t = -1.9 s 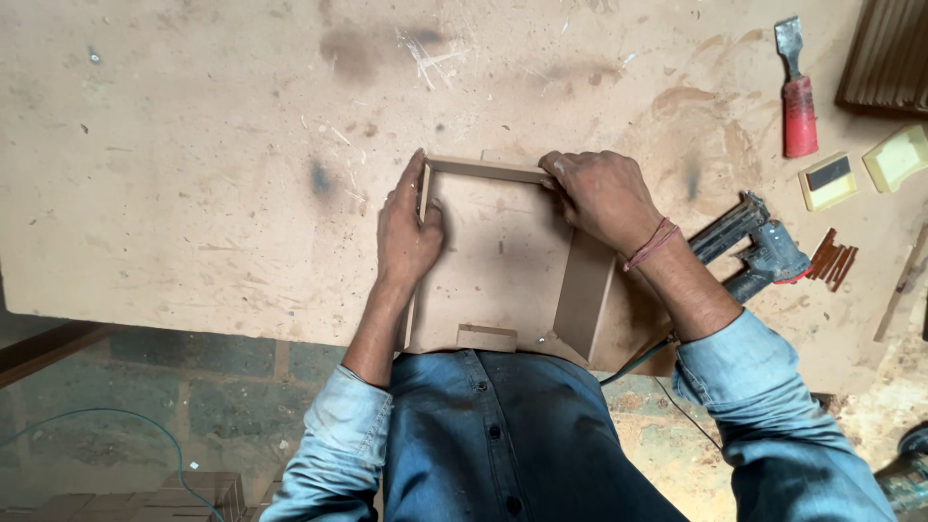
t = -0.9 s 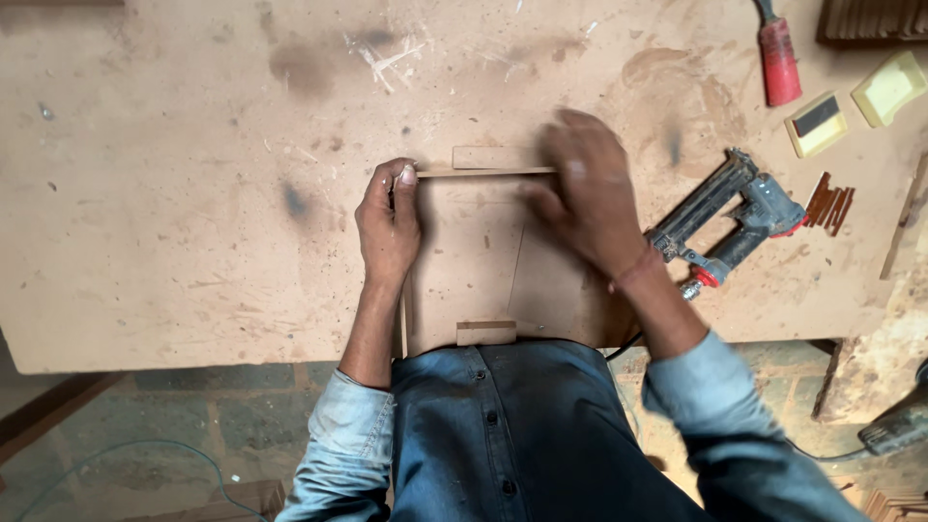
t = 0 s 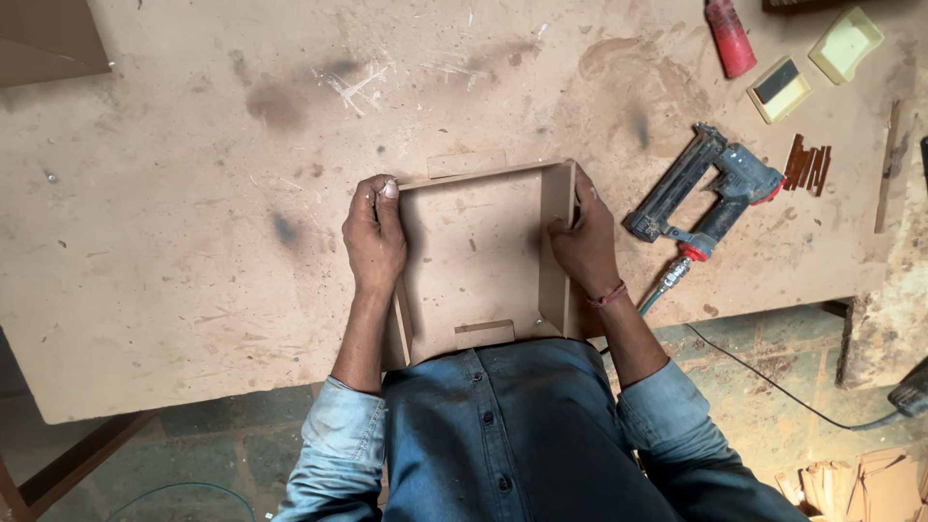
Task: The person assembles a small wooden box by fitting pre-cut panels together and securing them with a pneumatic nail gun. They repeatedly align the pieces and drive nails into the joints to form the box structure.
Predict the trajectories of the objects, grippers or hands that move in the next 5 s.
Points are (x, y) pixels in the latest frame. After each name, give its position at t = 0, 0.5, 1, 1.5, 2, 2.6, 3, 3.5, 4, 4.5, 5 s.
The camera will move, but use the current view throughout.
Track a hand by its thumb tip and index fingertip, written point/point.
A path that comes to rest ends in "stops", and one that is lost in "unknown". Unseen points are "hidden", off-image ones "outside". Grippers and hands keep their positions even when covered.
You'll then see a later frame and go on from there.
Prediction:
MDF side panel: (400, 278) (392, 275) (394, 278) (399, 277) (393, 279) (395, 280) (393, 281) (351, 271) stops
MDF end panel: (480, 174) (475, 179) (476, 173) (468, 175) (470, 176) (470, 177) (466, 182) (430, 168) stops
MDF side panel: (557, 249) (559, 252) (562, 247) (560, 250) (562, 250) (562, 253) (561, 255) (523, 242) stops
MDF panel with glued ends: hidden hidden hidden hidden outside outside outside outside outside (596, 222) (461, 374)
left hand: (388, 183)/(393, 181) (408, 207)/(367, 165) (392, 249)/(382, 176) (390, 248)/(375, 176) (390, 247)/(376, 171) (388, 247)/(377, 176) (389, 254)/(379, 183) (385, 241)/(330, 200) (282, 245)/(268, 223) (213, 242)/(219, 220) (307, 326)/(336, 280)
right hand: (557, 222)/(566, 156) (557, 212)/(560, 151) (565, 208)/(555, 151) (561, 208)/(549, 153) (561, 209)/(551, 155) (562, 209)/(550, 156) (559, 212)/(550, 160) (436, 2)/outside outside (546, 283)/(581, 226) (462, 381)/(459, 375)

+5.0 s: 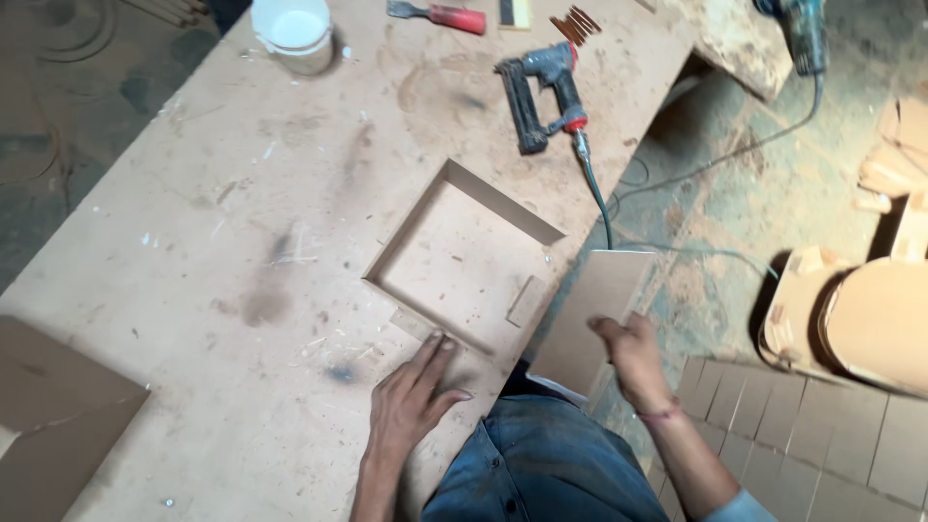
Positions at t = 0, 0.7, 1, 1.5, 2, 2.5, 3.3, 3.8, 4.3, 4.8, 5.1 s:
MDF side panel: (428, 318) (425, 324) (425, 324) (424, 326) (430, 324) (456, 319) (498, 321) stops
MDF side panel: (503, 203) (503, 203) (503, 203) (503, 203) (503, 203) (503, 203) (530, 214) (525, 222) stops
MDF panel with glued ends: (592, 325) (541, 311) (538, 310) (530, 315) (525, 310) (545, 311) (567, 342) (575, 337) (571, 334) stops
gray and red pneumatic nail gun: (545, 93) (545, 93) (545, 93) (545, 93) (545, 93) (545, 93) (545, 93) (545, 93) (584, 138) (641, 219) (638, 221)
left hand: (468, 398)/(448, 344) (506, 400)/(488, 357) (502, 389)/(482, 362) (500, 380)/(477, 358) (497, 377)/(482, 356) (540, 360)/(514, 334) (627, 242)/(594, 218) (606, 266)/(583, 222) (617, 252)/(581, 221) (608, 254)/(576, 220) (608, 255)/(578, 218)
right hand: (593, 316)/(589, 319) (545, 304)/(540, 317) (541, 300)/(539, 317) (529, 304)/(538, 322) (520, 306)/(532, 309) (572, 284)/(579, 304) (602, 251)/(602, 249) (612, 204)/(610, 203) (621, 145)/(610, 130) (662, 215)/(646, 219) (658, 220)/(642, 221)

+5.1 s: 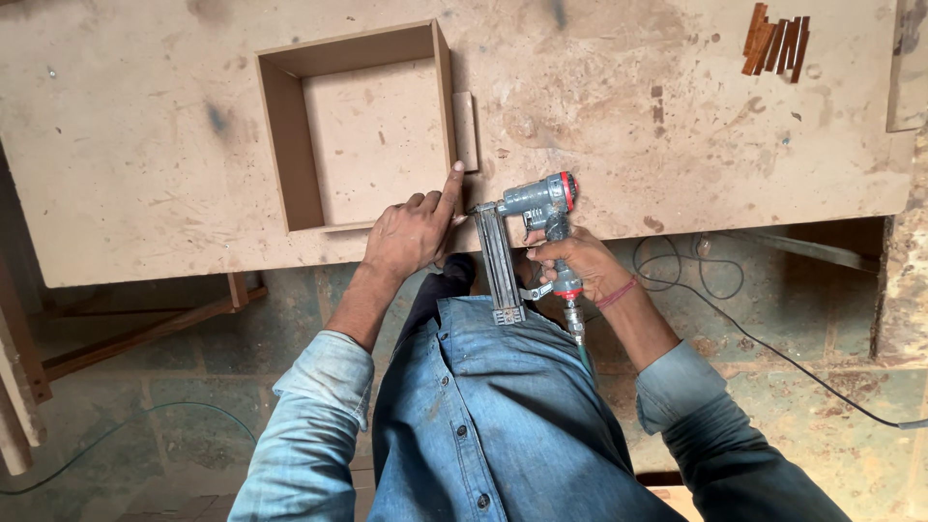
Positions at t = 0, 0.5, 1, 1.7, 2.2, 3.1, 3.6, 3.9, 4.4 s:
gray and red pneumatic nail gun: (529, 238) (529, 238) (527, 240) (528, 241) (532, 268) (498, 262) (497, 260) (496, 261) (509, 265)
left hand: (446, 219)/(452, 161) (447, 220)/(456, 162) (457, 216)/(454, 161) (438, 203)/(451, 165) (424, 242)/(430, 240) (468, 275)/(453, 263) (462, 278)/(447, 260) (459, 280)/(444, 259) (440, 283)/(412, 246)
right hand: (531, 254)/(528, 240) (530, 257)/(530, 242) (532, 261)/(530, 244) (532, 269)/(533, 246) (508, 302)/(513, 236) (500, 328)/(494, 267) (492, 330)/(493, 266) (493, 331)/(491, 266) (516, 312)/(511, 242)

